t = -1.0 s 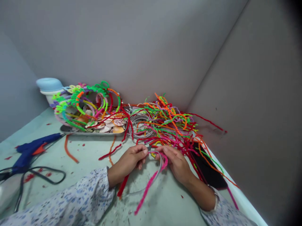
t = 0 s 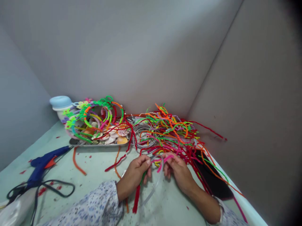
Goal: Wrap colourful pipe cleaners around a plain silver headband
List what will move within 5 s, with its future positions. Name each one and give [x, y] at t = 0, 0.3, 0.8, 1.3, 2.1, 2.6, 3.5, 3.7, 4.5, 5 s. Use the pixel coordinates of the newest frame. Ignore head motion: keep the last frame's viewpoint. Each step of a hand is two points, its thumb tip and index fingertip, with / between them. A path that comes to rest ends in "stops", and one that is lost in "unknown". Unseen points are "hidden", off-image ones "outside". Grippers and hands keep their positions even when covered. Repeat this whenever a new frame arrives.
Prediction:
pink pipe cleaner: [168, 158] [178, 148] [178, 149] [184, 154] [175, 143] [173, 139] [179, 151] [176, 152] [172, 153] [169, 149]
left hand: [152, 159]/[151, 167] [151, 160]/[150, 167] [151, 163]/[153, 171] [152, 165]/[154, 174] [153, 162]/[154, 171] [154, 162]/[153, 171] [150, 157]/[151, 166] [150, 156]/[153, 166] [149, 155]/[149, 162] [149, 155]/[148, 161]
right hand: [166, 156]/[162, 158] [167, 154]/[163, 156] [157, 163]/[154, 169] [154, 166]/[155, 174] [154, 162]/[154, 171] [154, 162]/[155, 170] [165, 156]/[158, 161] [163, 159]/[159, 162] [160, 159]/[156, 164] [160, 159]/[156, 158]

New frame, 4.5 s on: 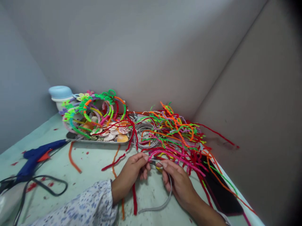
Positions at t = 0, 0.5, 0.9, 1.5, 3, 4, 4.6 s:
pink pipe cleaner: [176, 156] [174, 152] [173, 151] [174, 157] [177, 164] [178, 165] [179, 169]
left hand: [150, 156]/[150, 165] [150, 156]/[150, 164] [150, 156]/[150, 165] [150, 159]/[150, 160] [150, 159]/[150, 161] [152, 163]/[151, 161] [153, 164]/[151, 163]
right hand: [163, 162]/[158, 167] [163, 162]/[158, 161] [162, 162]/[158, 160] [162, 161]/[158, 160] [162, 163]/[157, 160] [163, 163]/[157, 161] [162, 163]/[158, 167]

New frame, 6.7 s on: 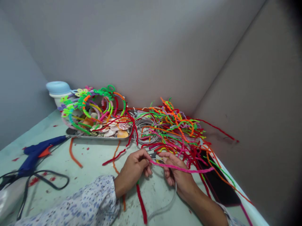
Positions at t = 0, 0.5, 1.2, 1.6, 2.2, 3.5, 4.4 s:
pink pipe cleaner: [182, 169] [181, 167] [183, 169] [184, 168] [184, 163] [182, 160] [182, 162]
left hand: [150, 161]/[152, 161] [150, 154]/[151, 154] [154, 155]/[152, 161] [155, 156]/[153, 163] [154, 158]/[153, 164] [152, 160]/[152, 166] [152, 162]/[153, 166]

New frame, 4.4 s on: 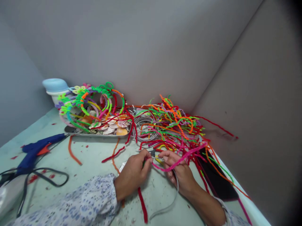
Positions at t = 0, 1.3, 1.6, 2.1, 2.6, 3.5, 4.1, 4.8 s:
silver headband partly wrapped in red and green: [158, 164] [157, 162] [156, 162] [156, 160] [158, 160] [156, 156] [157, 156] [160, 157]
pink pipe cleaner: [181, 159] [180, 173] [180, 181] [181, 184] [175, 193] [166, 178] [194, 176] [186, 157]
right hand: [164, 156]/[160, 156] [163, 157]/[158, 159] [162, 158]/[158, 160] [162, 159]/[157, 158] [160, 159]/[156, 158] [160, 164]/[156, 159] [154, 165]/[153, 160] [156, 160]/[155, 159]

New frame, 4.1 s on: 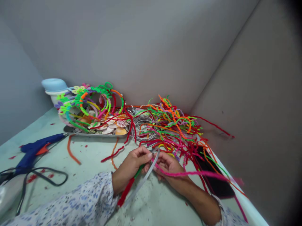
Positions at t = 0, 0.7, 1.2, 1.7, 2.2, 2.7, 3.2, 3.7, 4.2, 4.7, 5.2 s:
silver headband partly wrapped in red and green: [156, 155] [159, 156] [156, 151] [159, 156] [160, 160] [159, 160] [163, 154] [161, 153] [160, 156] [160, 158] [160, 160]
pink pipe cleaner: [191, 173] [183, 156] [179, 149] [197, 181] [198, 180] [190, 195] [187, 193] [185, 194] [185, 193] [183, 194] [181, 196]
left hand: [153, 154]/[151, 158] [155, 155]/[152, 159] [154, 153]/[152, 159] [158, 158]/[154, 164] [158, 164]/[155, 169] [154, 168]/[153, 174] [158, 164]/[156, 166] [156, 158]/[153, 162] [154, 159]/[151, 161] [153, 162]/[151, 164] [153, 163]/[152, 164]
right hand: [152, 164]/[152, 159] [154, 159]/[153, 158] [155, 160]/[156, 156] [158, 156]/[157, 154] [157, 159]/[158, 160] [156, 161]/[157, 164] [160, 155]/[159, 157] [155, 160]/[156, 160] [156, 161]/[155, 162] [158, 164]/[154, 162] [158, 165]/[154, 164]

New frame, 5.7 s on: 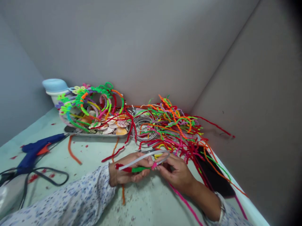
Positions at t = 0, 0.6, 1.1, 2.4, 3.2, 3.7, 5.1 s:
silver headband partly wrapped in red and green: [160, 161] [160, 165] [155, 142] [156, 156] [157, 158] [157, 160] [156, 169]
pink pipe cleaner: [180, 196] [181, 196] [178, 158] [169, 145] [171, 150] [170, 148] [178, 150]
left hand: [154, 164]/[153, 167] [154, 167]/[152, 168] [149, 147]/[149, 152] [153, 156]/[152, 157] [152, 157]/[151, 159] [153, 159]/[154, 159] [155, 167]/[153, 168]
right hand: [159, 166]/[154, 164] [161, 168]/[154, 168] [178, 144]/[172, 144] [161, 159]/[158, 158] [160, 160]/[157, 158] [161, 161]/[156, 153] [181, 145]/[179, 135]

